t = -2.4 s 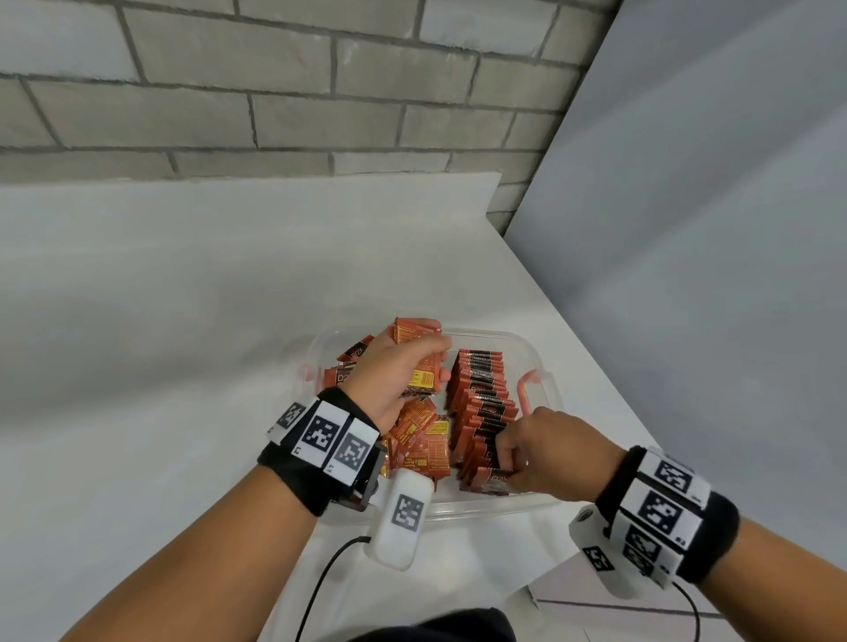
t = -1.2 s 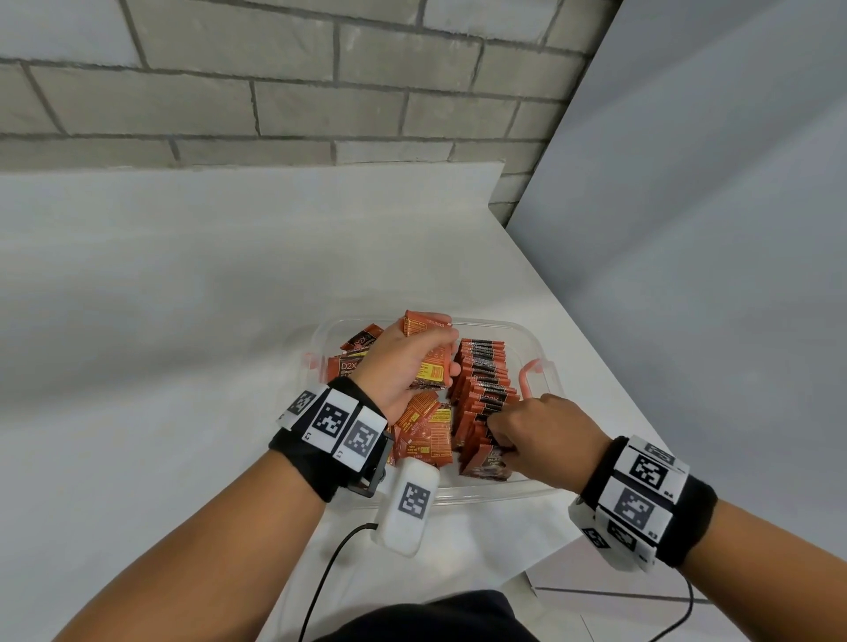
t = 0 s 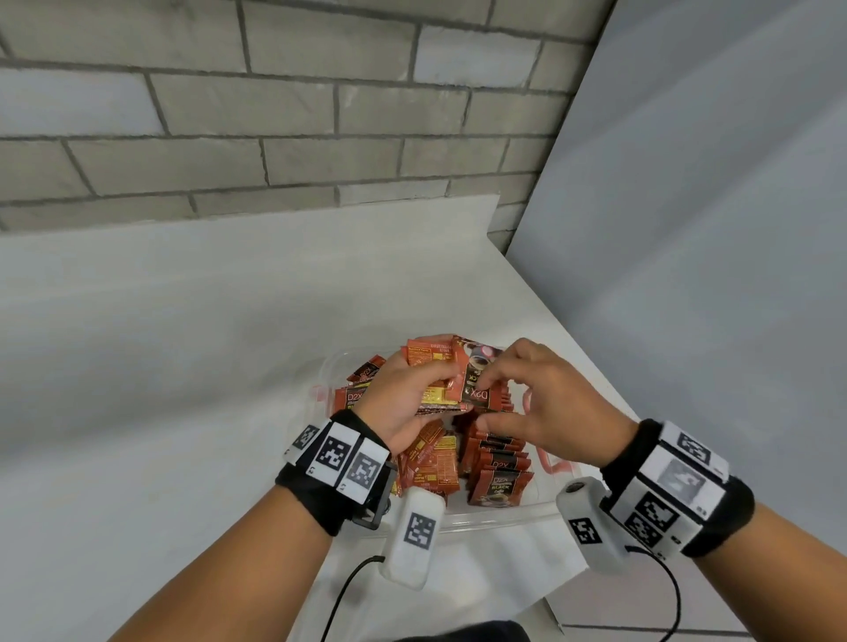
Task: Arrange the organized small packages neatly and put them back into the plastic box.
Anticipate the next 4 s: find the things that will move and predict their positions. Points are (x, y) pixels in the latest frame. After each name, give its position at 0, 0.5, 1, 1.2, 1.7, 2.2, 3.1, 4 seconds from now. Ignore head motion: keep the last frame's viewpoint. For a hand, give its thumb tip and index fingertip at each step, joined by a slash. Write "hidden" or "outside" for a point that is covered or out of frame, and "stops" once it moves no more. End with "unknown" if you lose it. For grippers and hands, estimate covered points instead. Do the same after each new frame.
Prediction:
red and black coffee sachet: (480, 376) (494, 378) (493, 443) (493, 484) (496, 485) (492, 486) hidden hidden
red and black coffee sachet: hidden hidden hidden hidden hidden hidden (476, 365) (508, 482)
left hand: (463, 365)/(467, 343) (481, 371)/(482, 354) (450, 354)/(449, 348) (456, 360)/(456, 349) (456, 362)/(457, 359) (453, 374)/(454, 357) (462, 374)/(463, 345) (447, 366)/(455, 349)
right hand: (475, 420)/(477, 391) (509, 367)/(491, 350) (512, 437)/(498, 430) (503, 481)/(486, 479) (509, 477)/(512, 470) (499, 490)/(519, 464) (492, 382)/(505, 359) (516, 459)/(505, 467)

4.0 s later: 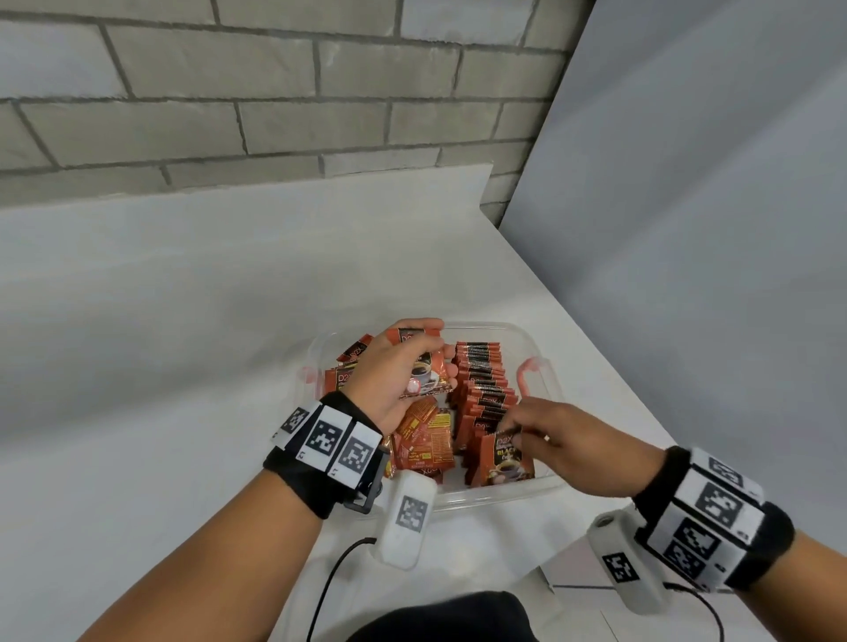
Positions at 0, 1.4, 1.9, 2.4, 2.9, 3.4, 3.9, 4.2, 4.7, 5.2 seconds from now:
small bunch of orange coffee sachets: (423, 364) (457, 371) (497, 390) (509, 458) (500, 461) (499, 461) hidden hidden hidden hidden
row of red and black sachets: (483, 400) (483, 400) (483, 400) (483, 400) (483, 400) (483, 400) (502, 419) (498, 418) (499, 418) (494, 413)
left hand: (440, 343)/(449, 326) (465, 365)/(469, 352) (487, 360)/(492, 362) (480, 363)/(464, 379) (480, 371)/(470, 386) (480, 373)/(466, 385) (482, 375)/(467, 392) (490, 375)/(479, 396) (491, 378)/(491, 403) (482, 355)/(488, 389)
right hand: (511, 435)/(501, 444) (507, 371)/(507, 355) (505, 371)/(496, 356) (516, 442)/(506, 438) (515, 465)/(504, 467) (521, 463)/(517, 464) (520, 428)/(518, 407) (520, 438)/(511, 437) (515, 433)/(505, 424) (509, 418)/(499, 409)

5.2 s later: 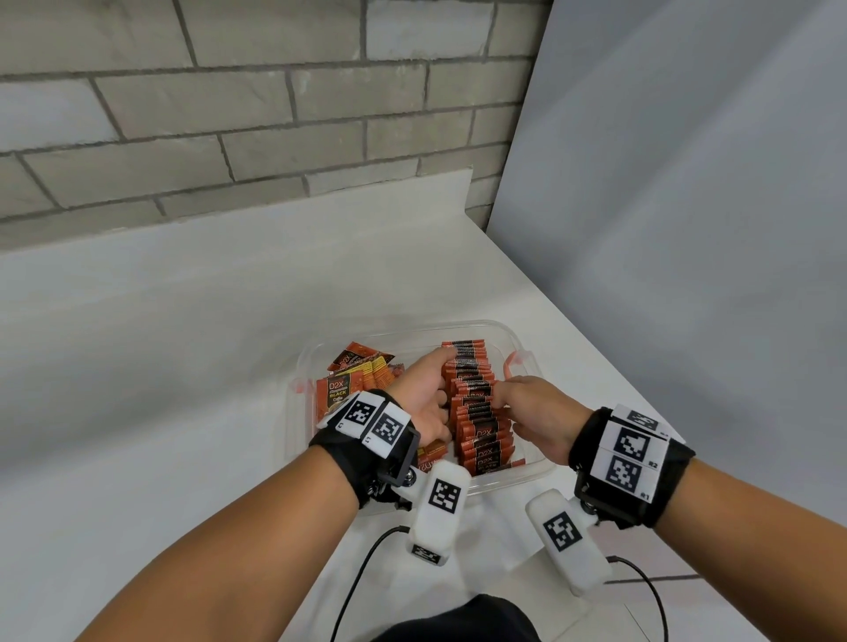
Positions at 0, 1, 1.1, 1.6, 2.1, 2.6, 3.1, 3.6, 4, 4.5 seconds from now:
row of red and black sachets: (475, 405) (473, 400) (474, 400) (473, 401) (472, 401) (469, 408) (474, 432) stops
thick stack of orange coffee sachets: hidden hidden hidden hidden hidden (353, 389) (332, 397) (335, 404) (340, 386) (370, 356)
left hand: (463, 351)/(475, 384) (462, 341)/(476, 371) (463, 340)/(474, 369) (459, 338)/(472, 365) (450, 326)/(476, 358) (311, 292)/(330, 307) (311, 393)/(303, 342) (312, 393)/(306, 342) (312, 390)/(305, 341) (340, 332)/(378, 319)
right hand: (494, 409)/(484, 402) (493, 402)/(483, 391) (493, 403)/(478, 393) (488, 388)/(481, 379) (484, 383)/(461, 374) (460, 360)/(454, 338) (329, 391)/(366, 403) (339, 407)/(362, 401) (354, 382)/(364, 377) (397, 351)/(392, 335)

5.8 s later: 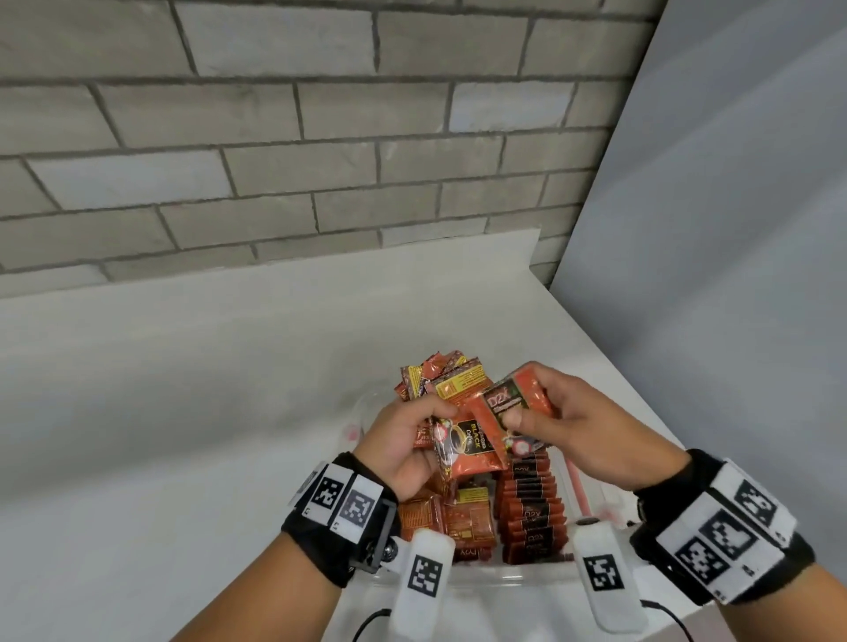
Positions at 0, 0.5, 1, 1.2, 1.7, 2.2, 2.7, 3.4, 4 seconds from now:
thick stack of orange coffee sachets: (467, 412) (454, 397) (459, 394) (460, 391) (471, 397) (476, 399) (468, 384) (472, 381) (471, 377)
left hand: (470, 413)/(474, 396) (460, 392)/(480, 385) (467, 403)/(464, 390) (448, 376)/(458, 375) (469, 394)/(475, 397) (474, 402)/(476, 400) (451, 404)/(457, 368) (447, 397)/(459, 377) (442, 381)/(456, 365)
right hand: (498, 413)/(494, 400) (481, 430)/(480, 403) (487, 401)/(480, 389) (496, 398)/(485, 390) (505, 386)/(493, 380) (509, 392)/(502, 378) (516, 378)/(507, 363) (505, 373)/(491, 367) (507, 372)/(492, 364)

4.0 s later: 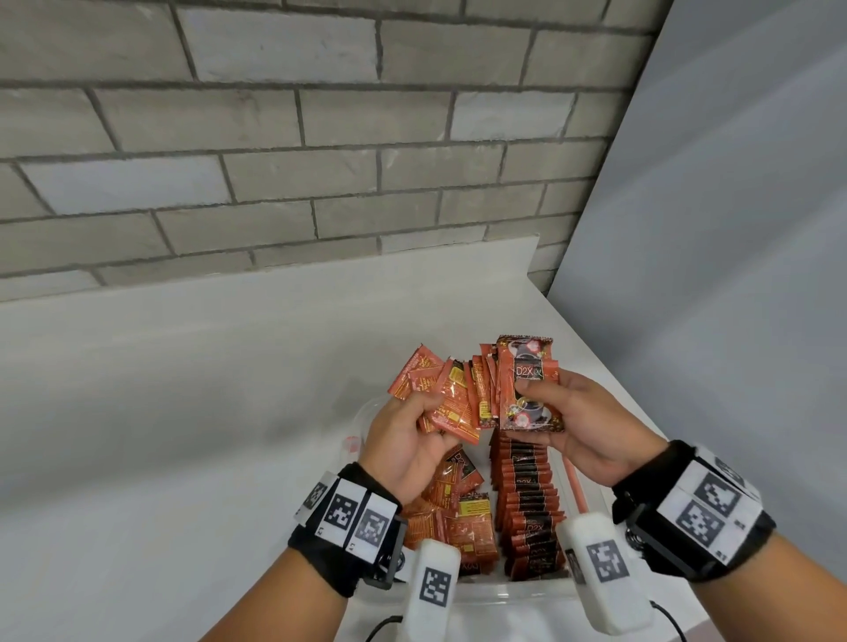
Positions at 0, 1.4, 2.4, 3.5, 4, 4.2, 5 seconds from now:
thick stack of orange coffee sachets: (478, 390) (483, 408) (472, 427) (497, 423) (498, 418) (498, 419) (409, 413)
left hand: (446, 394)/(460, 377) (436, 368)/(469, 389) (489, 415)/(502, 422) (515, 391)/(530, 394) (477, 366)/(526, 387) (473, 369)/(523, 388) (436, 402)/(433, 353)
right hand: (512, 384)/(496, 376) (509, 417)/(490, 402) (447, 492)/(465, 349) (470, 482)/(480, 369) (475, 475)/(480, 368) (474, 476)/(478, 369) (440, 413)/(476, 338)

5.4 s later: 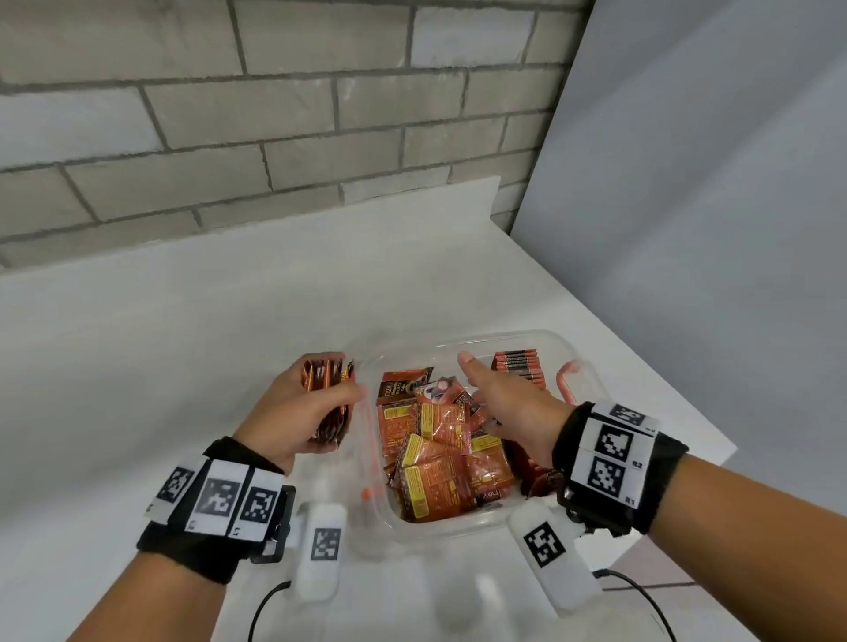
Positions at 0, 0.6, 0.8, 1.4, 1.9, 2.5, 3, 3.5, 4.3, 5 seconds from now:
thick stack of orange coffee sachets: (327, 397) (330, 419) (327, 420) (330, 417) (331, 425) (331, 427) stops
pile of loose orange sachets: (439, 447) (431, 450) (421, 448) (416, 447) (415, 451) (420, 452) (421, 452) (412, 452) (412, 452) (423, 449)
orange sachet with yellow label: hidden hidden hidden hidden hidden (469, 474) (469, 474) (474, 481) (457, 445) (441, 488)
left hand: (368, 384)/(354, 358) (369, 403)/(355, 379) (366, 403)/(356, 388) (367, 398)/(359, 388) (365, 404)/(359, 395) (364, 406)/(359, 398) (365, 407)/(360, 400) (367, 405)/(357, 402) (365, 410)/(359, 402) (365, 413)/(360, 407)
right hand: (459, 346)/(467, 375) (427, 350)/(444, 373) (395, 366)/(418, 399) (397, 358)/(421, 389) (400, 380)/(436, 409) (423, 384)/(464, 405) (422, 392)/(458, 415) (463, 455)/(462, 451) (451, 430)/(439, 427) (408, 400)/(440, 432)

